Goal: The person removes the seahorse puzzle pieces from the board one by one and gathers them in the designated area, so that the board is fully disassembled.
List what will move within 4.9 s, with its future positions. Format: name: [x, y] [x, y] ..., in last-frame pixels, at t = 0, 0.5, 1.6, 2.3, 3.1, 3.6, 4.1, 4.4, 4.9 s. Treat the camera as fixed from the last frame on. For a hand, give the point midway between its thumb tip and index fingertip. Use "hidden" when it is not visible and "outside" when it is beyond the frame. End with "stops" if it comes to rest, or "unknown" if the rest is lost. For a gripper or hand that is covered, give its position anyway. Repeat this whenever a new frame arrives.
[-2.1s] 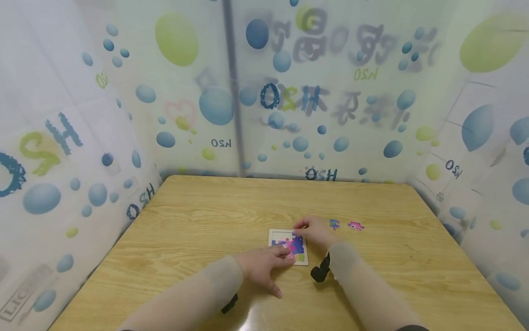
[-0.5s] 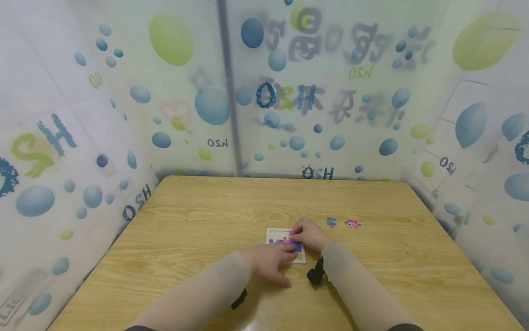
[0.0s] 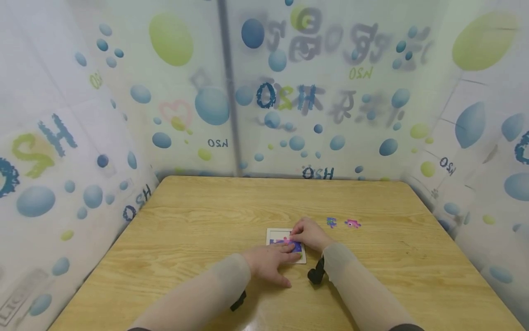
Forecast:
blue-purple corner puzzle piece: hidden hidden [295, 235] [295, 234] [294, 234] [293, 234] [294, 233] [295, 233] [310, 228]
right hand: [286, 238] [286, 239] [287, 234] [288, 234] [290, 233] [289, 233] [290, 232] [291, 231] [307, 225]

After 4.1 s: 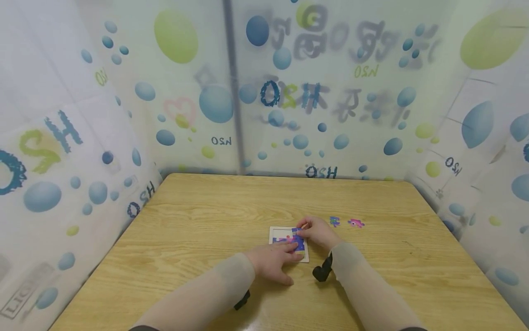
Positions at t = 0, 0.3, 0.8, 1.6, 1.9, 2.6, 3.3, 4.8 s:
blue-purple corner puzzle piece: [297, 232] [298, 232] [314, 227] [362, 221] [373, 223] [373, 227] stops
right hand: [293, 231] [294, 229] [310, 224] [358, 219] [370, 221] [371, 222] [325, 218] [290, 239]

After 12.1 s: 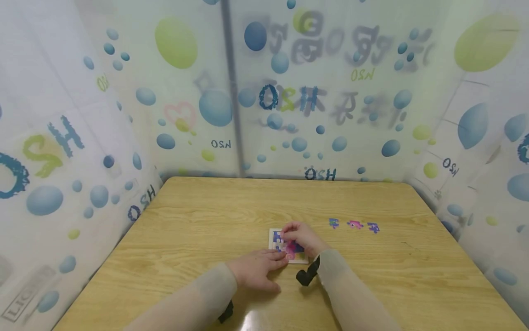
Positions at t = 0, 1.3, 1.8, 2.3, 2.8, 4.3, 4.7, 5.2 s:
blue puzzle piece with a pale pink patch: [279, 237] [337, 237] [339, 240] stops
right hand: [277, 235] [334, 235] [338, 239] [337, 238] [324, 233] [283, 243] stops

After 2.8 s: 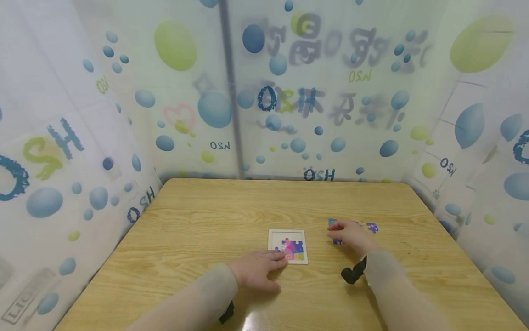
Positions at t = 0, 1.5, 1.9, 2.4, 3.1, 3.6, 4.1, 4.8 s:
right hand: [323, 233] [282, 243] stops

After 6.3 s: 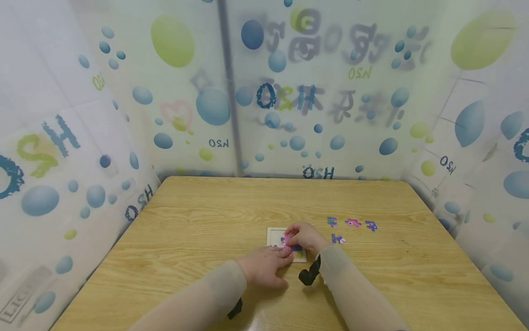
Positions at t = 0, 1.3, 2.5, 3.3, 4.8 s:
pink seahorse body puzzle piece: [286, 242] [288, 237] [344, 236] [357, 239] [357, 240]
right hand: [281, 240] [282, 234] [339, 232] [353, 237] [288, 244]

